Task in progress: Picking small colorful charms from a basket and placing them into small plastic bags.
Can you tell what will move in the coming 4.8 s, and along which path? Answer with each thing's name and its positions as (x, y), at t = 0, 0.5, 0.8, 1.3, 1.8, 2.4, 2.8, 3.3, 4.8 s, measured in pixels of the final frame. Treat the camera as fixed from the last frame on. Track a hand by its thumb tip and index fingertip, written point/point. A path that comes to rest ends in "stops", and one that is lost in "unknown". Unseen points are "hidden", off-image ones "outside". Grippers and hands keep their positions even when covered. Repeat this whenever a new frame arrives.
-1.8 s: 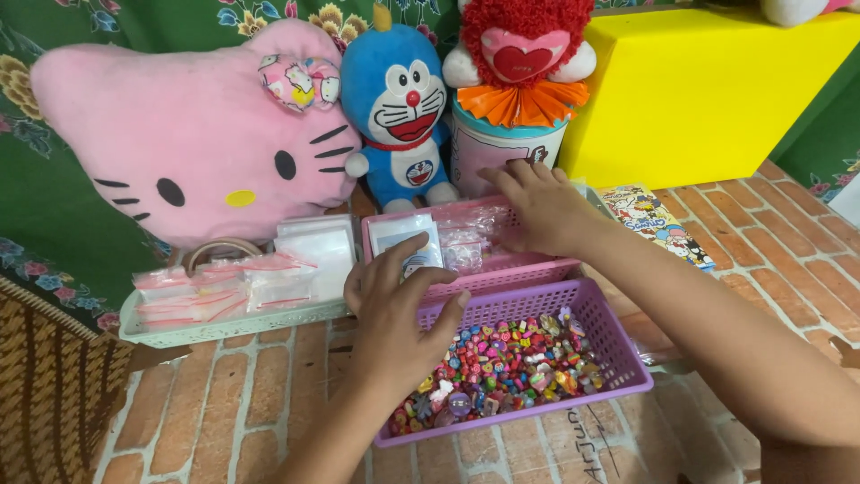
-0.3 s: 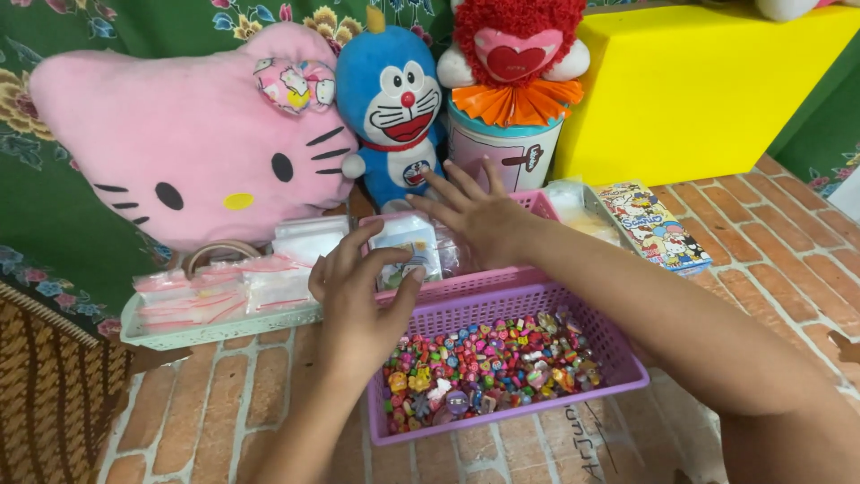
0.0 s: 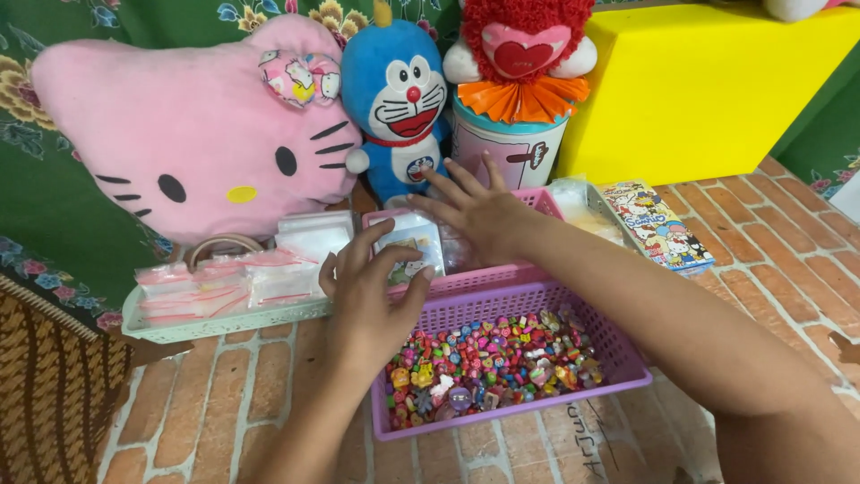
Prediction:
left hand: (428, 273)/(420, 261) (434, 274)/(422, 262) (436, 275)/(424, 264) (439, 284)/(427, 257) (420, 263)/(407, 270) (414, 260)/(388, 239) (421, 270)/(386, 234) (418, 267)/(386, 234) (435, 282)/(401, 239)
right hand: (463, 266)/(410, 199) (475, 262)/(423, 199) (469, 266)/(423, 200) (463, 258)/(416, 198) (459, 262)/(420, 192) (558, 216)/(531, 156) (615, 253)/(606, 230) (607, 239)/(607, 232) (617, 201)/(613, 199)

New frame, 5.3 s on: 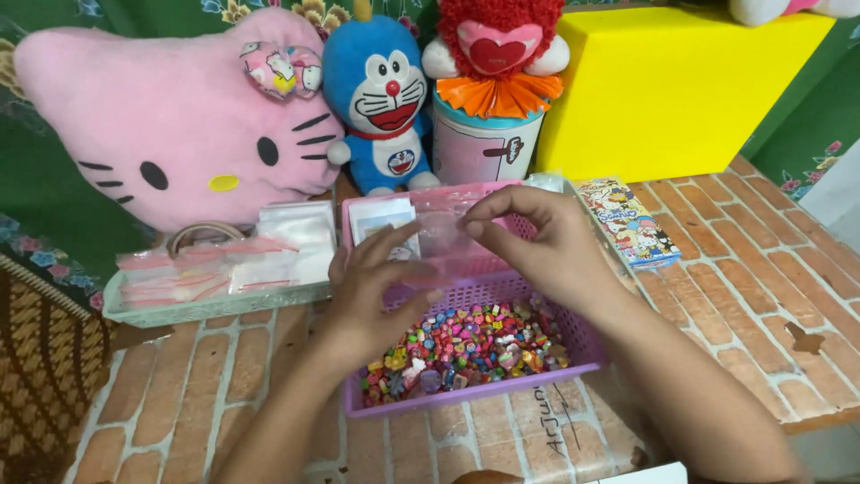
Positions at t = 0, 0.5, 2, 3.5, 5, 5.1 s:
small clear zip bag: (450, 245) (435, 255) (435, 283) (434, 294) stops
left hand: (442, 300)/(440, 278) (410, 282)/(408, 284) (425, 310)/(424, 305) (432, 286)/(420, 295) (430, 313)/(421, 302) (424, 317)/(421, 309)
right hand: (471, 227)/(461, 223) (470, 261)/(452, 236) (453, 271)/(460, 278) (432, 298)/(446, 297) (431, 302)/(437, 303) (434, 307)/(437, 307)

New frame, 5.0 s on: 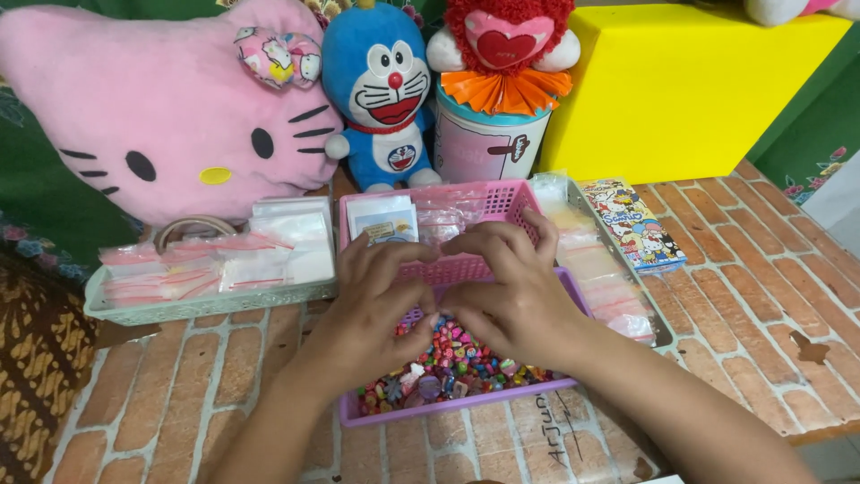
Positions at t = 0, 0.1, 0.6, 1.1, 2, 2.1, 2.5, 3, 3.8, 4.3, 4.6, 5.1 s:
small clear zip bag: (438, 304) (438, 305) (439, 296) (439, 304) (436, 315) (436, 316) (426, 308) (423, 317) (423, 309) (415, 305) (392, 286) (397, 271)
left hand: (435, 318)/(426, 308) (428, 323)/(426, 314) (437, 313)/(439, 283) (427, 300)/(435, 295) (457, 321)/(442, 253) (447, 317)/(441, 269) (449, 334)/(445, 254) (458, 348)/(455, 287) (441, 349)/(445, 266) (438, 332)/(445, 283) (427, 299)/(426, 257) (427, 287)/(416, 245)
right hand: (438, 308)/(444, 309) (440, 314)/(443, 313) (469, 287)/(456, 287) (455, 298)/(450, 295) (450, 330)/(429, 314) (445, 329)/(430, 311) (458, 303)/(434, 293) (437, 320)/(432, 317) (461, 310)/(443, 303) (454, 312)/(435, 311) (481, 278)/(464, 268) (477, 334)/(461, 333)

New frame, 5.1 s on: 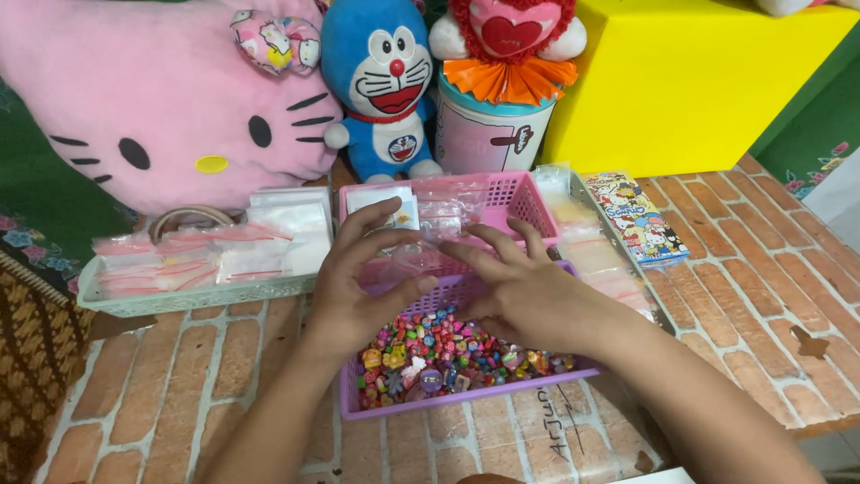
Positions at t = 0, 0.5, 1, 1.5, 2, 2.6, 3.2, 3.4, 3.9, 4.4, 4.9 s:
small clear zip bag: (400, 265) (386, 252) (385, 249) (412, 275) (408, 272) (406, 268) (417, 241) (431, 202) (410, 227) stops
white and pink charm: (413, 368) (413, 368) (448, 298) (436, 260) (420, 265) (390, 281) hidden hidden hidden hidden hidden
left hand: (431, 281)/(420, 238) (415, 254)/(399, 224) (411, 254)/(396, 223) (446, 285)/(424, 244) (441, 279)/(418, 244) (440, 274)/(414, 242) (443, 251)/(416, 211) (466, 215)/(436, 174) (439, 233)/(411, 200) stops
right hand: (481, 329)/(464, 328) (436, 367)/(413, 349) (461, 296)/(466, 291) (456, 259)/(451, 253) (433, 258)/(424, 258) (453, 251)/(452, 246) (484, 328)/(462, 335) (491, 322)/(467, 329) (452, 322)/(447, 321) (460, 313)/(454, 304) (456, 317)/(459, 312)

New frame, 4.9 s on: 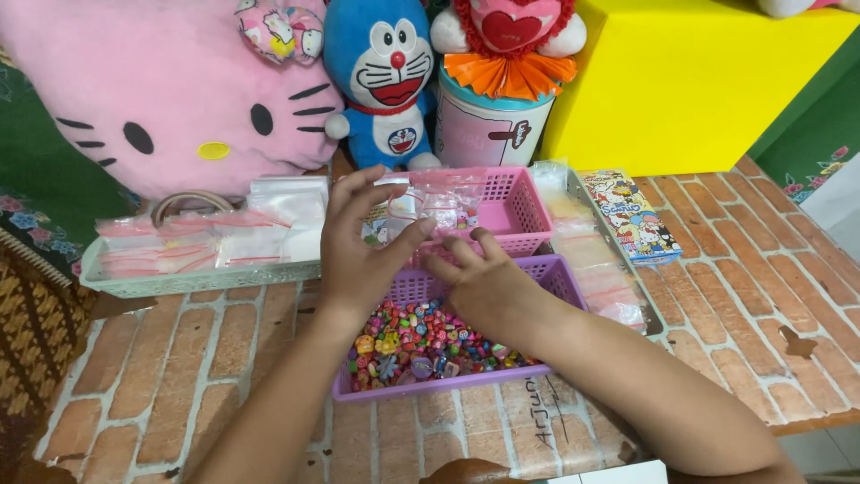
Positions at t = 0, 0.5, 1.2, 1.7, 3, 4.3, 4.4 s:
small clear zip bag: (404, 214) (407, 225) (407, 224) (392, 214) (400, 217) (426, 239) (429, 243)
left hand: (429, 221)/(405, 192) (442, 230)/(418, 198) (441, 231)/(416, 200) (427, 215)/(398, 183) (434, 222)/(408, 191) (456, 256)/(440, 216) (458, 263)/(448, 221)
right hand: (449, 305)/(452, 302) (478, 231)/(467, 227) (474, 235)/(466, 225) (481, 299)/(464, 302) (469, 280)/(473, 277) (462, 230)/(461, 220) (460, 234)/(459, 222)

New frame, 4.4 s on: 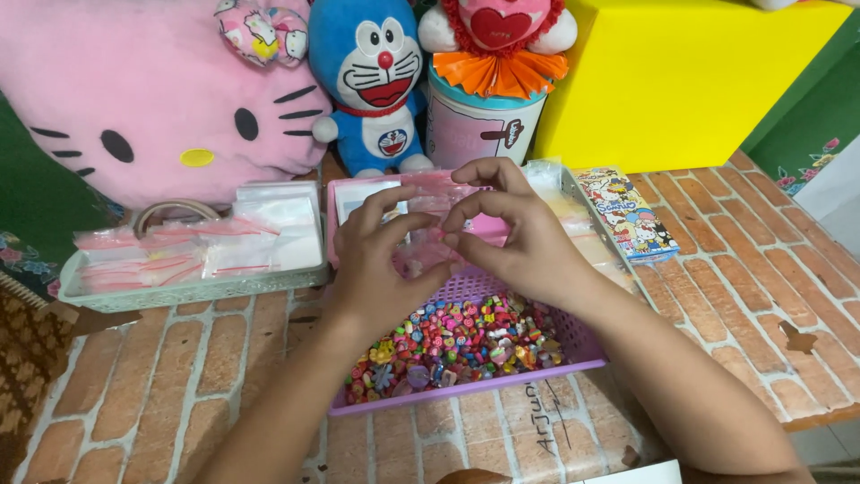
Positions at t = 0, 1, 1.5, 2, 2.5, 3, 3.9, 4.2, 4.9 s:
small clear zip bag: (419, 249) (393, 223) (393, 224) (396, 225) (415, 242) (375, 221) (372, 218) (374, 221) (412, 240)
left hand: (450, 268)/(438, 225) (423, 228)/(395, 196) (429, 229)/(399, 197) (431, 229)/(401, 197) (446, 256)/(426, 217) (410, 222)/(380, 190) (408, 214)/(376, 183) (411, 216)/(379, 186) (441, 251)/(417, 213)
right hand: (451, 239)/(450, 227) (464, 305)/(450, 318) (453, 337)/(456, 341) (451, 330)/(449, 328) (454, 218)/(450, 212) (447, 236)/(447, 229) (439, 327)/(444, 322) (438, 277)/(438, 266) (451, 220)/(453, 215)

